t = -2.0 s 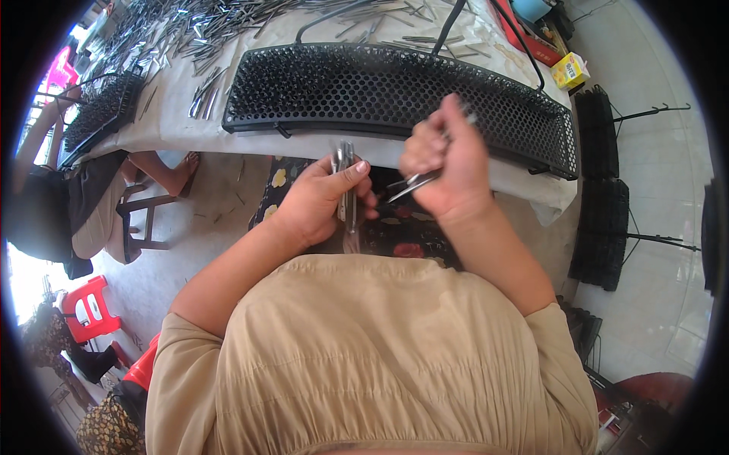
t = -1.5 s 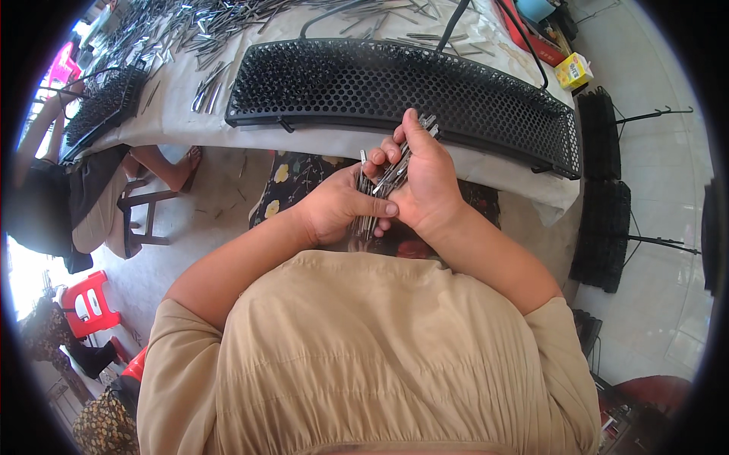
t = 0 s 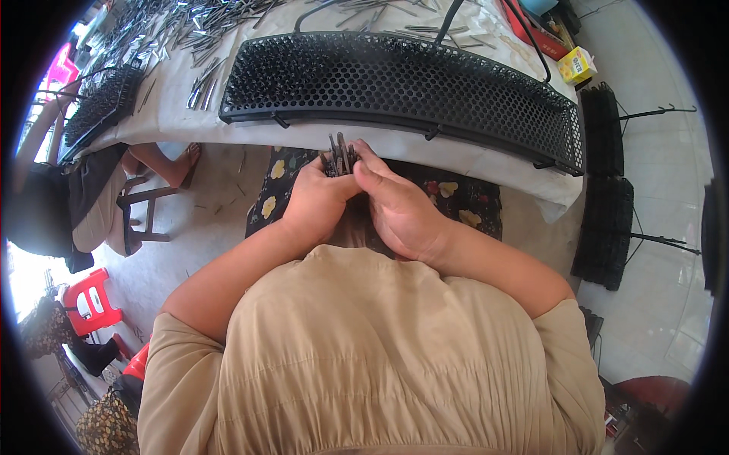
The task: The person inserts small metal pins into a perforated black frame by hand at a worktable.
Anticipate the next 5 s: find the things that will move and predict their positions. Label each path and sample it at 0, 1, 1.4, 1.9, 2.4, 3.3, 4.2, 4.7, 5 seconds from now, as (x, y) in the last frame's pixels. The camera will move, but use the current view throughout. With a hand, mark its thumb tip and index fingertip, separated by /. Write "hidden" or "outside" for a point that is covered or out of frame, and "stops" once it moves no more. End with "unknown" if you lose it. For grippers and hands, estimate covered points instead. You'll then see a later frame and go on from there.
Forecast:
bundle of metal pins: (338, 159) (344, 161) (346, 161) (351, 128) (345, 129) (338, 133) stops
small bunch of metal pins: hidden hidden hidden hidden (374, 116) (411, 39) (411, 41) stops
left hand: (362, 173)/(360, 166) (367, 240)/(384, 212) (371, 189)/(376, 175) (378, 149)/(380, 139) (370, 145)/(377, 133) (362, 145)/(361, 143) stops
right hand: (364, 158)/(343, 147) (336, 208)/(316, 178) (348, 168)/(339, 139) (372, 127)/(370, 127) (376, 119)/(368, 103) (412, 42)/(417, 31) (412, 44)/(413, 29) (411, 47)/(412, 32) (417, 46)/(418, 34)

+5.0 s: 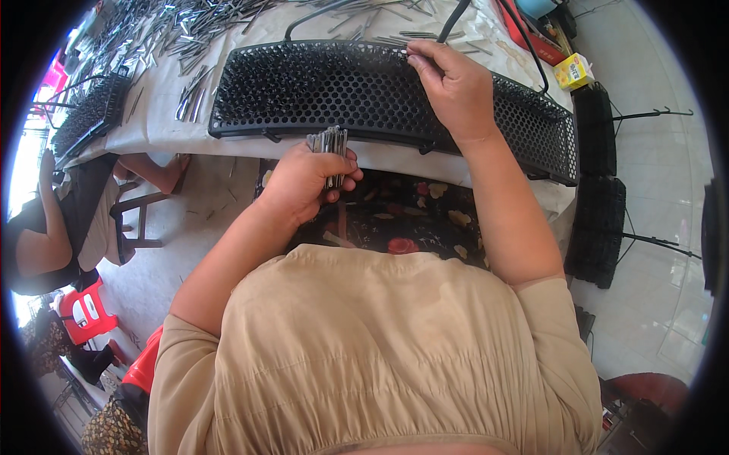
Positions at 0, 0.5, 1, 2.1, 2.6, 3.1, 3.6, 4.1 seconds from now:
right hand: (413, 57)/(414, 44) (424, 56)/(423, 42) (419, 65)/(415, 51) (396, 64)/(394, 58) (389, 62)/(392, 56) (386, 64)/(383, 59) (399, 59)/(393, 55) (391, 64)/(391, 59)

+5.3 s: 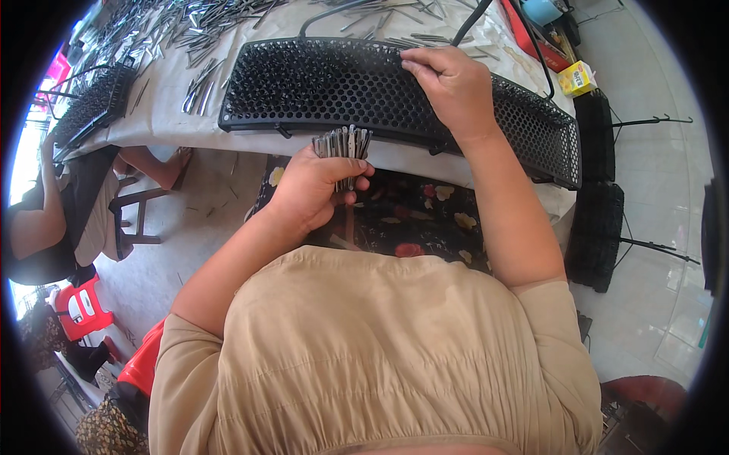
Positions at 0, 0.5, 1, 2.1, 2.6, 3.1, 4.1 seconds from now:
bundle of metal pins: (343, 150) (335, 145) (353, 142) (358, 147) (355, 151) stops
small bunch of metal pins: hidden hidden (396, 129) (420, 115) (454, 64) (455, 63) hidden
left hand: (363, 163)/(361, 155) (359, 156)/(361, 148) (379, 153)/(386, 144) (382, 163)/(386, 159) (375, 166)/(376, 165) unknown
right hand: (408, 64)/(407, 52) (387, 98)/(386, 86) (389, 128)/(389, 119) (438, 100)/(434, 88) (460, 70)/(460, 56) (457, 69)/(457, 53) (464, 68)/(462, 55)

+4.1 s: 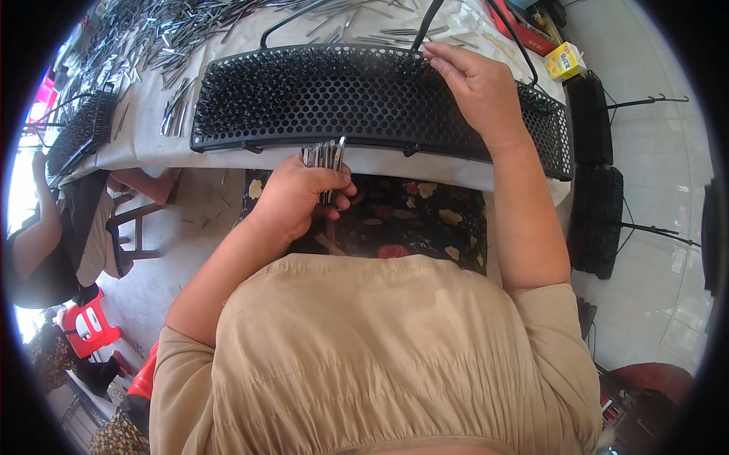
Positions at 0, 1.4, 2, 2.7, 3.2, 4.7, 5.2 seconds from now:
bundle of metal pins: (325, 163) (323, 159) (345, 151) (346, 157) (345, 157) (345, 155) hidden
small bunch of metal pins: hidden hidden (390, 134) (464, 73) (468, 71) (474, 69) (477, 69)
left hand: (345, 175)/(347, 174) (348, 165)/(351, 163) (374, 163)/(380, 156) (373, 165)/(370, 166) stops
right hand: (432, 62)/(430, 47) (413, 93)/(409, 74) (381, 136)/(377, 124) (462, 72)/(470, 58) (464, 73)/(471, 57) (477, 72)/(479, 60) (479, 72)/(482, 62)

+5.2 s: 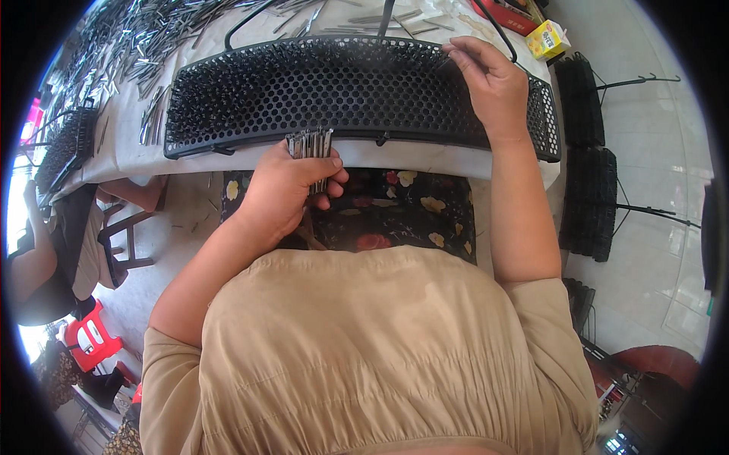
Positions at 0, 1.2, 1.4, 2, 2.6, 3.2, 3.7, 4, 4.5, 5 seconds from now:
bundle of metal pins: hidden (317, 152) (318, 155) (303, 175) (285, 212) (301, 231) (299, 206) (311, 200) (315, 198) (318, 200)
small bunch of metal pins: hidden hidden hidden (338, 161) (319, 206) (352, 216) (470, 87) (478, 59) (473, 60) (469, 59)
right hand: (451, 53)/(454, 42) (440, 63)/(439, 52) (381, 119)/(381, 111) (328, 176)/(322, 167) (312, 208)/(302, 188) (344, 212)/(335, 195) (468, 78)/(472, 67) (471, 60)/(479, 48) (470, 63)/(475, 46) (465, 64)/(471, 48)

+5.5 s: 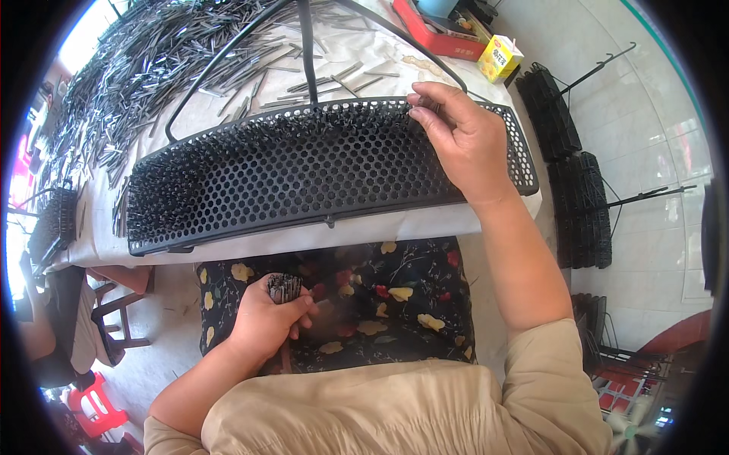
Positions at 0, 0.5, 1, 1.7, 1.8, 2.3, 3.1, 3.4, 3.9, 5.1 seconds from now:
small bunch of metal pins: (419, 104) (419, 106) (423, 104) (428, 103) (429, 103) (430, 102) (452, 88) (439, 95) hidden hidden

